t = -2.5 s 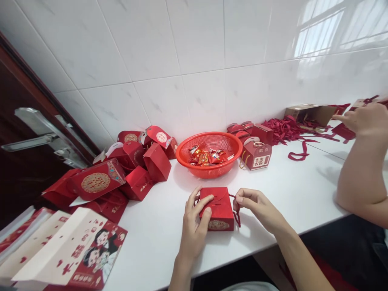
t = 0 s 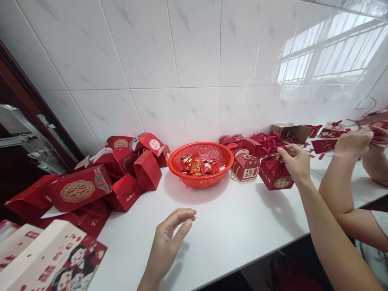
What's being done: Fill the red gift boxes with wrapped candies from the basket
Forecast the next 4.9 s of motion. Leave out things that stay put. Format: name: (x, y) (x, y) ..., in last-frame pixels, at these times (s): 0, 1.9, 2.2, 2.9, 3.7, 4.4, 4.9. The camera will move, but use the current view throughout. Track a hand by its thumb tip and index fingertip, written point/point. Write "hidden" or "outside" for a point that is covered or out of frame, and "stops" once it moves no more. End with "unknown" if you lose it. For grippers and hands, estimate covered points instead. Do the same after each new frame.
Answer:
red gift box with gold emblem and cord handles: (276, 172) (259, 174) stops
paper gift bag with bride and groom print: (61, 260) hidden hidden (192, 209) (188, 223) stops
right hand: (276, 147)/(280, 151) (235, 172)/(234, 173) (214, 188)/(212, 190) (199, 197)/(195, 197) (204, 171)/(199, 172) (204, 178)/(200, 176) (199, 163)/(204, 160)

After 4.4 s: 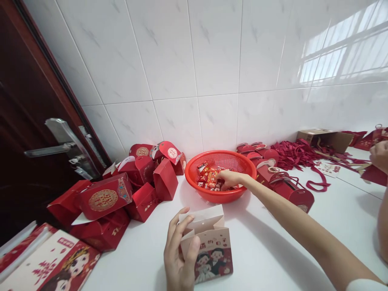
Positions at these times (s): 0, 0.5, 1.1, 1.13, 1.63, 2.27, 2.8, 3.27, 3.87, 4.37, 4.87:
large red candy packet with cartoon print: hidden hidden hidden hidden hidden hidden hidden hidden (212, 175) (182, 185) (189, 190)
left hand: (192, 234)/(192, 217) (177, 219)/(181, 204) (187, 192)/(192, 193) (187, 192)/(192, 193) (186, 196)/(190, 199) (187, 197)/(189, 201) (188, 198)/(190, 201) (190, 199)/(192, 202) (193, 199)/(194, 198) (188, 196)/(189, 199) (190, 199)/(190, 199)
right hand: (222, 191)/(218, 188) (218, 176)/(223, 171) (223, 173)/(224, 173) (223, 173)/(224, 173) (222, 191)/(215, 181) (235, 188)/(232, 186) (227, 169)/(220, 159) (223, 186)/(209, 181) (207, 156)/(219, 162) (187, 173)/(199, 178) (200, 182)/(210, 185)

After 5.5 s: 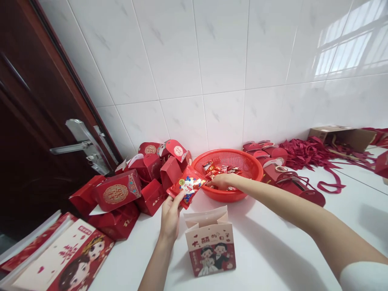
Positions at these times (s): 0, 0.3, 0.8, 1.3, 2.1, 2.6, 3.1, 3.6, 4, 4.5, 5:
paper gift bag with bride and groom print: (210, 243) (210, 243) (210, 243) (210, 243) (210, 243) (210, 243) (210, 243) (210, 243) (210, 243) (210, 235) hidden
large red candy packet with cartoon print: (187, 187) (188, 188) (187, 188) (186, 188) (189, 194) (187, 183) (187, 183) (189, 182) (189, 183) (187, 183) (184, 182)
small red wrapped candy: hidden hidden hidden hidden hidden hidden (220, 170) (219, 167) (205, 215) hidden hidden
left hand: (185, 190)/(186, 187) (187, 191)/(186, 190) (187, 191)/(185, 189) (187, 192)/(186, 188) (185, 191)/(185, 185) (187, 191)/(181, 185) (187, 192)/(181, 184) (190, 194)/(184, 186) (190, 194)/(185, 185) (189, 193)/(183, 185) (184, 195)/(174, 183)
right hand: (219, 193)/(206, 192) (216, 178)/(215, 178) (213, 170)/(220, 174) unknown

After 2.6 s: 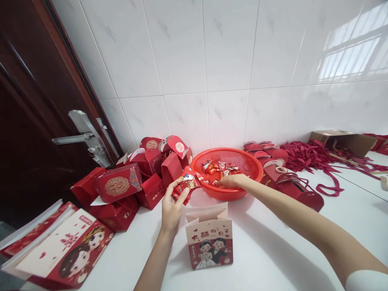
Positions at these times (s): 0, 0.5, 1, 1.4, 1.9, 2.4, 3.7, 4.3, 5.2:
paper gift bag with bride and groom print: (209, 238) (209, 238) (209, 238) (209, 238) (209, 231) hidden (218, 209) (218, 212) (219, 216)
large red candy packet with cartoon print: (187, 179) (187, 179) (189, 178) (190, 179) (188, 179) (185, 177) (189, 175) (215, 176) (221, 188)
small red wrapped candy: hidden (221, 168) (220, 165) (206, 211) hidden hidden hidden hidden hidden
left hand: (188, 187)/(181, 180) (188, 188)/(182, 180) (190, 190)/(185, 182) (191, 189)/(185, 181) (189, 189)/(183, 181) (185, 190)/(175, 178) (191, 183)/(170, 166) (203, 191)/(192, 170) (209, 195)/(213, 185)

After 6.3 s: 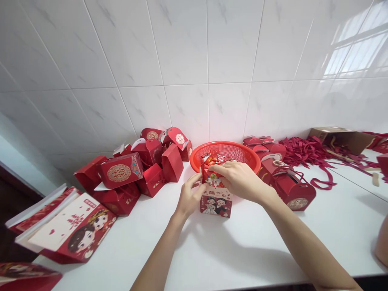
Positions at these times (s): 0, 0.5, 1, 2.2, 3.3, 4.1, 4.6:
left hand: (206, 183)/(211, 173) (205, 184)/(210, 176) (204, 187)/(208, 174) (206, 186)/(204, 185) (208, 183)/(197, 165) (209, 184)/(205, 177) (208, 183)/(207, 181)
right hand: (222, 176)/(210, 173) (219, 177)/(209, 167) (215, 176)/(215, 172) (201, 193)/(208, 197) (222, 183)/(219, 179) (212, 179)/(216, 183) (218, 183)/(216, 183)

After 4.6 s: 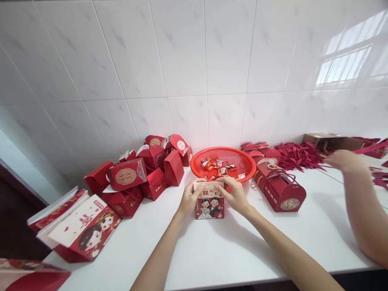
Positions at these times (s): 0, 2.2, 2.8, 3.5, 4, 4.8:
paper gift bag with bride and groom print: (209, 200) hidden (276, 157) stops
red gift box with round gold emblem and patterned flap: (127, 175) (127, 175) (126, 176) (192, 181) (215, 208) (208, 211)
left hand: (206, 187)/(206, 185) (218, 197)/(218, 209) (137, 167)/(103, 162) (196, 200)/(188, 178) (217, 221)/(219, 200) (205, 218)/(206, 223)

